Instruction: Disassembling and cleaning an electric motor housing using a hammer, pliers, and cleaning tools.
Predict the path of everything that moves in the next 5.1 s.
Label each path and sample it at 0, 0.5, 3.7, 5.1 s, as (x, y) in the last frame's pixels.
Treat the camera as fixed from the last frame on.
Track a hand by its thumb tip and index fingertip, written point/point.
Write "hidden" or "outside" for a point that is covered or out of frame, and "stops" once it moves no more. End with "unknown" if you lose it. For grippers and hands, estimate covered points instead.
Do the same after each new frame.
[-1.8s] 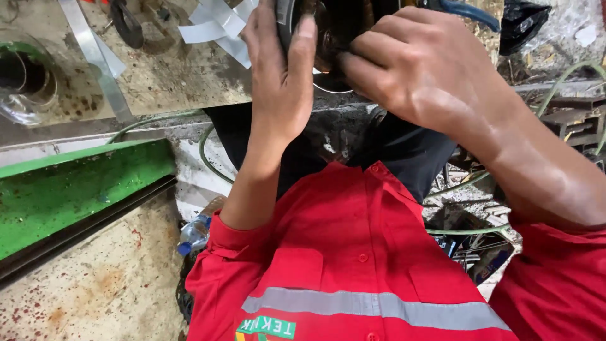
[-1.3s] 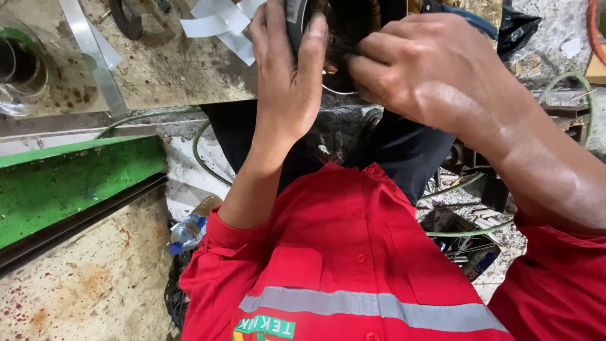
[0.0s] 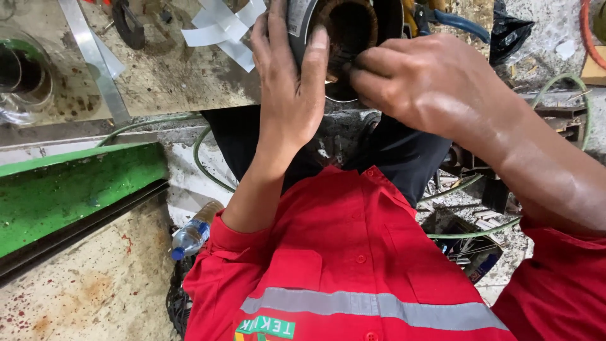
soft-faced hammer with black grip: hidden hidden (430, 88) (573, 153)
left hand: (316, 40)/outside (330, 27)/outside (383, 88)/(319, 10) (397, 86)/(353, 37)
right hand: (364, 73)/(373, 79) (354, 108)/(421, 10) (467, 144)/(468, 105) (467, 171)/(484, 157)

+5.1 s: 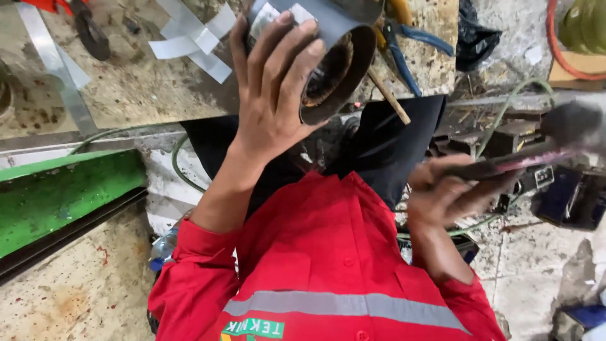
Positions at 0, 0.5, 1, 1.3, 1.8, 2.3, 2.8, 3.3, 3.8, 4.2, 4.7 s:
dark cylindrical motor housing with copper windings: (320, 49) (310, 46) (312, 46) (310, 47) (318, 51) (321, 53) (316, 55) (304, 42) (304, 40) (303, 41) (299, 48)
soft-faced hammer with black grip: (530, 156) (497, 155) (380, 109) (406, 105) (347, 125) (347, 133) (526, 169) (493, 242) (422, 104) (419, 100) (519, 135)
left hand: (365, 96)/(316, 52) (350, 76)/(317, 52) (349, 81)/(322, 63) (344, 88)/(327, 70) (343, 96)/(330, 79) (340, 99)/(332, 79) (345, 85)/(320, 60) (343, 87)/(302, 39) (347, 88)/(301, 33) (340, 81)/(285, 15) (332, 92)/(266, 17)
right hand: (437, 175)/(452, 161) (433, 169)/(434, 160) (387, 161)/(384, 141) (387, 164)/(381, 153) (349, 176)/(348, 174) (361, 171)/(357, 178) (448, 177)/(443, 158) (409, 166)/(403, 168) (416, 143)/(407, 129) (345, 141)/(341, 137) (435, 162)/(410, 150)

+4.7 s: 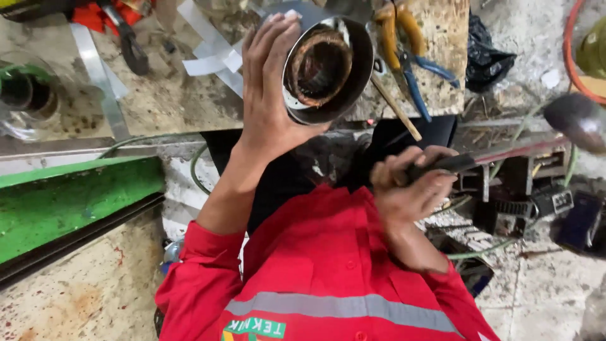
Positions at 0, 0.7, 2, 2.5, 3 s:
dark cylindrical motor housing with copper windings: (319, 64) (318, 63) (324, 94) (318, 97) (333, 92)
soft-faced hammer with black grip: (521, 150) (376, 110) (371, 17) stops
left hand: (348, 106)/(292, 37) (358, 115)/(301, 40) (348, 144)/(285, 65) (339, 142)/(277, 64) (364, 135)/(295, 61)
right hand: (444, 175)/(421, 164) (385, 161)/(383, 140) unknown

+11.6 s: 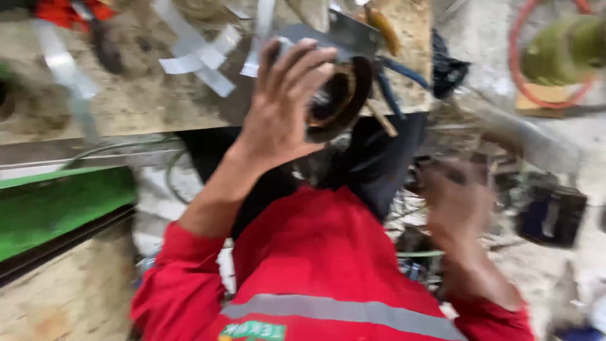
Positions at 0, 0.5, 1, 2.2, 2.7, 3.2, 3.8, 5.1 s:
dark cylindrical motor housing with copper windings: (324, 81) (333, 92) (329, 89) (323, 74) (320, 73) (315, 66) (323, 69) (321, 70)
soft-faced hammer with black grip: (497, 152) (536, 243) (403, 128) (427, 102) (526, 164) (440, 86) (395, 107) (357, 122)
left hand: (357, 127)/(329, 64) (364, 139)/(336, 69) (361, 144)/(337, 68) (360, 114)/(298, 33) (353, 115)/(283, 34) (354, 108)/(287, 30) (359, 114)/(296, 36) (349, 118)/(285, 45)
right hand: (439, 173)/(434, 174) (449, 200)/(451, 182) (405, 162)/(410, 161) (418, 147)/(407, 145) (461, 163)/(436, 151) (404, 141)/(402, 129) (394, 151)/(404, 124) (375, 142)/(383, 133)

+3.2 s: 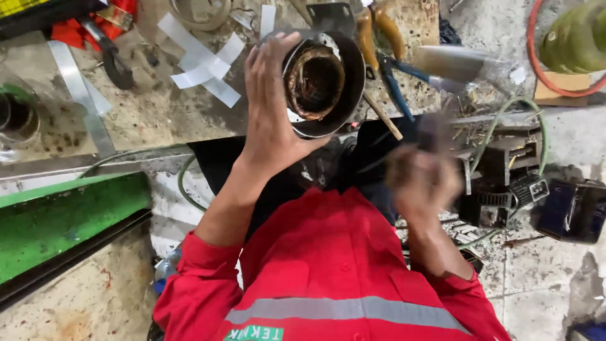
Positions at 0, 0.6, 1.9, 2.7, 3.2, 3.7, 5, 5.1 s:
soft-faced hammer with black grip: (445, 95) (400, 117) (362, 132) (376, 128) (373, 94) (398, 98) (404, 161) (349, 143)
left hand: (357, 120)/(287, 49) (364, 124)/(297, 55) (352, 130)/(285, 65) (347, 119)/(278, 58) (348, 119)/(275, 52) (348, 119)/(258, 46) (352, 124)/(257, 54) (352, 126)/(262, 58)
right hand: (410, 151)/(408, 138) (400, 161)/(410, 133) (381, 151)/(388, 143) (382, 157)/(396, 139) (405, 152)/(405, 133) (400, 156)/(379, 155) (390, 188)/(394, 184) (375, 180)/(376, 164)

